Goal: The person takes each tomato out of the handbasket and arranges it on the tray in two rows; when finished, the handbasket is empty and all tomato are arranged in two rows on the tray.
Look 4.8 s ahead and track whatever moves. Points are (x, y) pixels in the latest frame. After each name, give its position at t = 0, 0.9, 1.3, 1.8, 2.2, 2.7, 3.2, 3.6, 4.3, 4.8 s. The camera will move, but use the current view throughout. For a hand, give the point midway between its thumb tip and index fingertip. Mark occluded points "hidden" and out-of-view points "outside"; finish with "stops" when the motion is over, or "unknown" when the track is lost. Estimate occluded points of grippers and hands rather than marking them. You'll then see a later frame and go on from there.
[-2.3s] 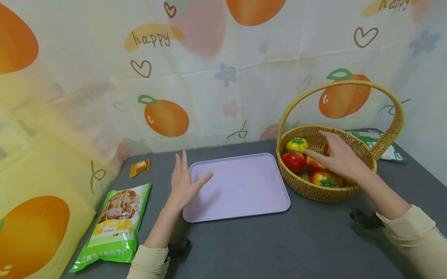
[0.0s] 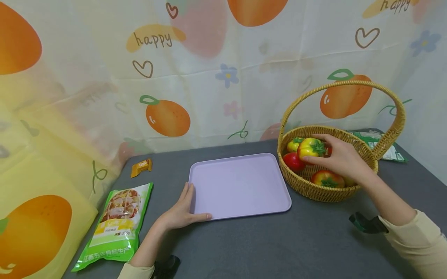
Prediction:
red and yellow tomato: (312, 150) (270, 160) (251, 162) (232, 165) (219, 166) (208, 164) (204, 165) (202, 165) stops
right hand: (303, 147) (261, 157) (243, 160) (224, 163) (212, 163) (201, 162) (197, 161) (196, 162) (200, 161) (210, 160)

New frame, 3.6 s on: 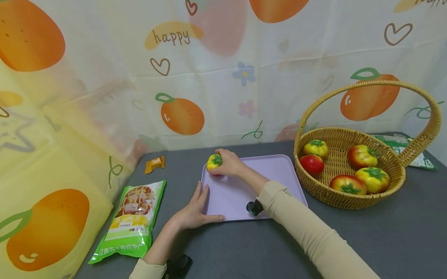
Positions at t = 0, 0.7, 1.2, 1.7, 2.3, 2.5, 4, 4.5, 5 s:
right hand: (209, 161) (213, 160) (223, 159) (240, 158) (280, 153) (297, 147) (306, 158) (304, 163) (306, 158)

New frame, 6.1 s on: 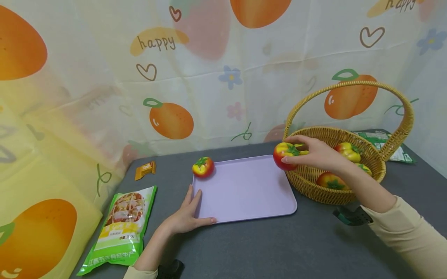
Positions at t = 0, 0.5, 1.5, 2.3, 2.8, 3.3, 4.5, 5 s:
red and yellow tomato: (286, 156) (267, 159) (237, 166) (232, 165) (230, 164) (229, 164) stops
right hand: (279, 150) (260, 154) (230, 161) (225, 160) unknown

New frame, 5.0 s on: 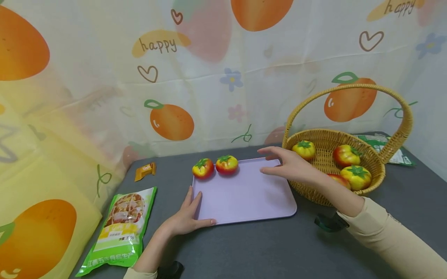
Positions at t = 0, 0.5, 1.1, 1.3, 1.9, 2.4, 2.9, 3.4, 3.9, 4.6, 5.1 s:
yellow and orange tomato: (338, 181) (338, 181) (338, 181) (331, 183) (323, 181) (322, 180) (320, 176) (313, 167) (298, 160) (270, 161) (256, 162)
right hand: (255, 161) (285, 162) (314, 172) (319, 178) (313, 179) (311, 179) (310, 176) (304, 165) (288, 159) (262, 160) (249, 159)

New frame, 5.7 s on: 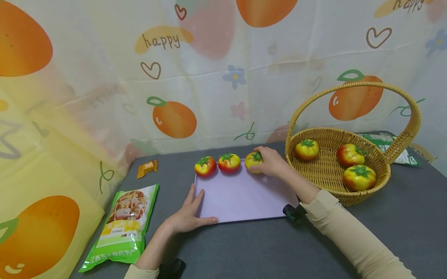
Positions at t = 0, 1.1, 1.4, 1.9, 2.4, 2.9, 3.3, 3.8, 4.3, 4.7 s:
right hand: (248, 159) (248, 157) (248, 155) (250, 154) (263, 156) (283, 156) (296, 151) (304, 143) (301, 143) (300, 146)

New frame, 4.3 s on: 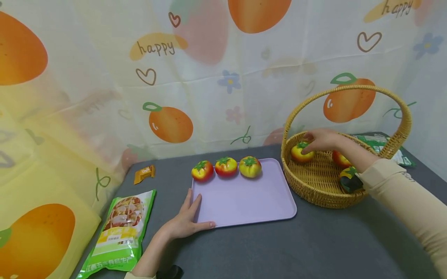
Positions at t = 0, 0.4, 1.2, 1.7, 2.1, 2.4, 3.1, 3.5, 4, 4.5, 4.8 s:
red and yellow tomato: (302, 153) (302, 152) (301, 151) (303, 147) (304, 146) (305, 150) (293, 159) (275, 169) (259, 178) (238, 190) (231, 194)
right hand: (297, 146) (296, 148) (296, 148) (297, 144) (298, 144) (298, 147) (286, 158) (270, 167) (252, 175) (232, 188) (225, 192)

